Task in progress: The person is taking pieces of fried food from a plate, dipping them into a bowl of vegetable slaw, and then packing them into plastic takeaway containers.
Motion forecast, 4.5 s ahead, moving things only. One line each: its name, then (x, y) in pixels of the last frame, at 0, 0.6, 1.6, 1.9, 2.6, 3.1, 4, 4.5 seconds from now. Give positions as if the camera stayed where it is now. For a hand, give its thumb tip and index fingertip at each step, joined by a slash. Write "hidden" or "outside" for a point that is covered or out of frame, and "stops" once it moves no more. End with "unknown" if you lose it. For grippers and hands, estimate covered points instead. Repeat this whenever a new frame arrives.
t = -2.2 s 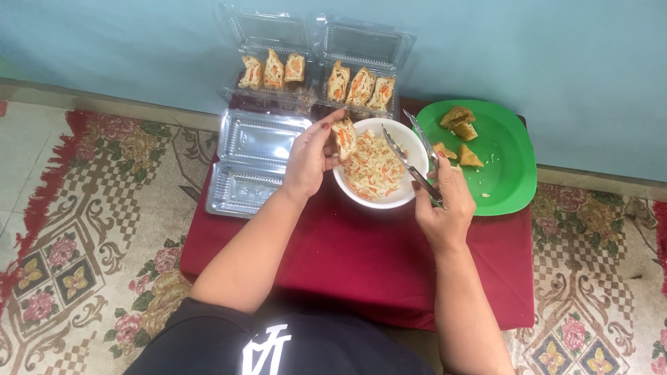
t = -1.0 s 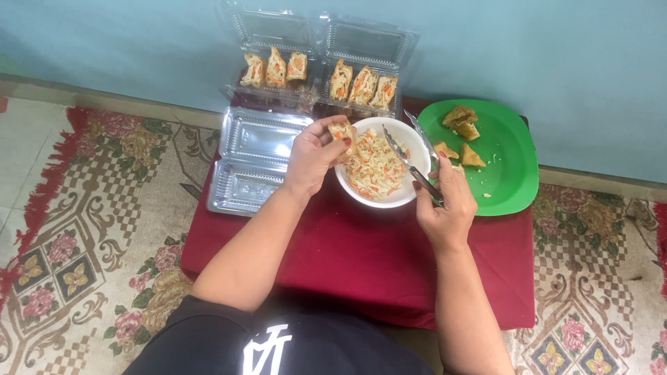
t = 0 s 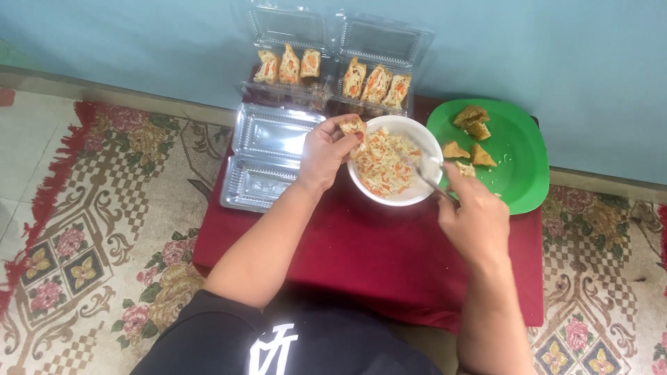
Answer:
metal tongs: (431, 176) (411, 172) (407, 189) (397, 165) (430, 183) (403, 167) (422, 178) (416, 173)
left hand: (360, 139)/(353, 119) (351, 125)/(350, 112) (348, 124)/(350, 113) (347, 124)/(349, 113) (344, 124)/(348, 114) (345, 127)/(349, 118) (346, 151)/(342, 115) (347, 152)/(342, 115)
right hand: (442, 199)/(448, 167) (436, 197)/(425, 177) (436, 204)/(422, 178) (419, 186)/(417, 164) (463, 195)/(446, 173) (416, 189)/(418, 159) (451, 205)/(438, 176) (447, 197)/(431, 176)

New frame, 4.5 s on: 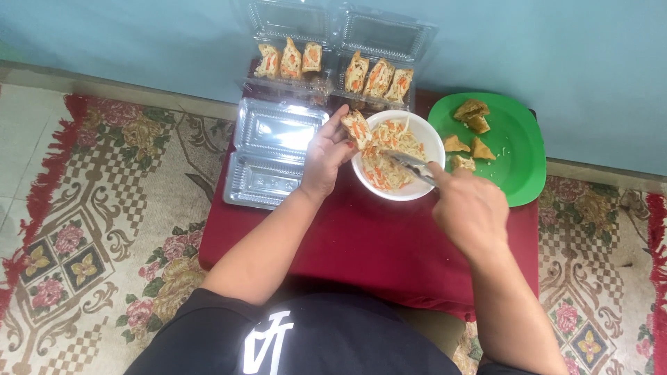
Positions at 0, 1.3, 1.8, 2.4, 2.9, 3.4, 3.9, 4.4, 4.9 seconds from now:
metal tongs: (419, 169) (445, 162) (420, 165) (435, 159) (418, 172) (434, 170) stops
left hand: (349, 148)/(344, 110) (350, 144)/(353, 116) (349, 142)/(349, 115) (347, 140)/(349, 114) (346, 140)/(350, 114) (355, 142)/(348, 117) (354, 142)/(348, 119) (359, 142)/(350, 121) (347, 134)/(349, 116)
right hand: (450, 192)/(434, 172) (467, 193)/(463, 158) (436, 185)/(430, 157) (453, 186)/(450, 159) (442, 195)/(431, 173) (458, 202)/(453, 168) (463, 197)/(457, 163) (453, 187)/(444, 161) (459, 188)/(449, 166)

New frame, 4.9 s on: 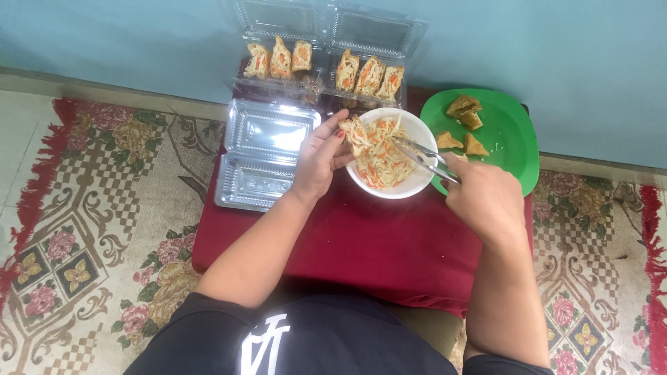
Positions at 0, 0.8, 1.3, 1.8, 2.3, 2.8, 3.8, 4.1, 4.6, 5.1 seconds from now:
stuffed fried tofu piece: (355, 135) (355, 135) (347, 135) (345, 134) (351, 137) (353, 138) (351, 138) (346, 136) (268, 128) (288, 184)
metal tongs: (431, 161) (432, 154) (436, 163) (424, 164) (427, 162) (415, 157) (430, 165) (438, 166) (431, 169) (430, 175)
left hand: (341, 131)/(343, 113) (343, 137)/(345, 116) (357, 142)/(345, 118) (353, 137)/(343, 118) (336, 126)/(342, 116) (338, 126)/(346, 118) (352, 135)/(346, 119) (350, 138)/(342, 117) (274, 131)/(266, 107) (295, 185)/(293, 163)
right hand: (455, 184)/(445, 162) (449, 186)/(446, 152) (461, 195)/(455, 162) (448, 187)/(437, 162) (453, 186)/(440, 163) (441, 182)/(430, 156) (453, 198)/(447, 159) (460, 202)/(459, 164) (447, 204)/(450, 168) (442, 205)/(445, 169)

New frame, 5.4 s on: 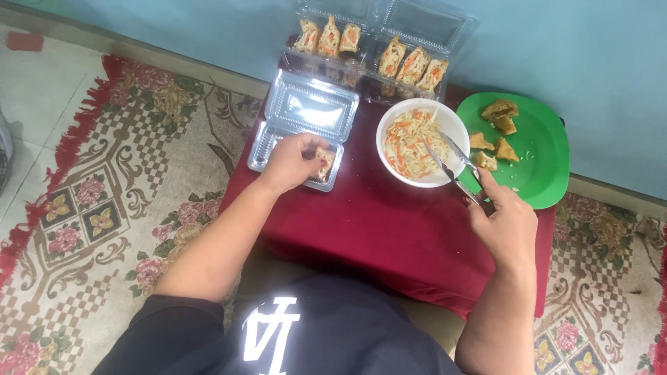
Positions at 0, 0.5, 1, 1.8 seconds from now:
metal tongs: (461, 172) (459, 174) (478, 166) (461, 158)
left hand: (325, 167)/(328, 147) (320, 162)/(322, 142) (313, 146)/(317, 141) (386, 162)/(363, 134)
right hand: (468, 205)/(478, 171) (466, 207)/(476, 172) (472, 197)/(495, 166) (470, 178)/(485, 176)

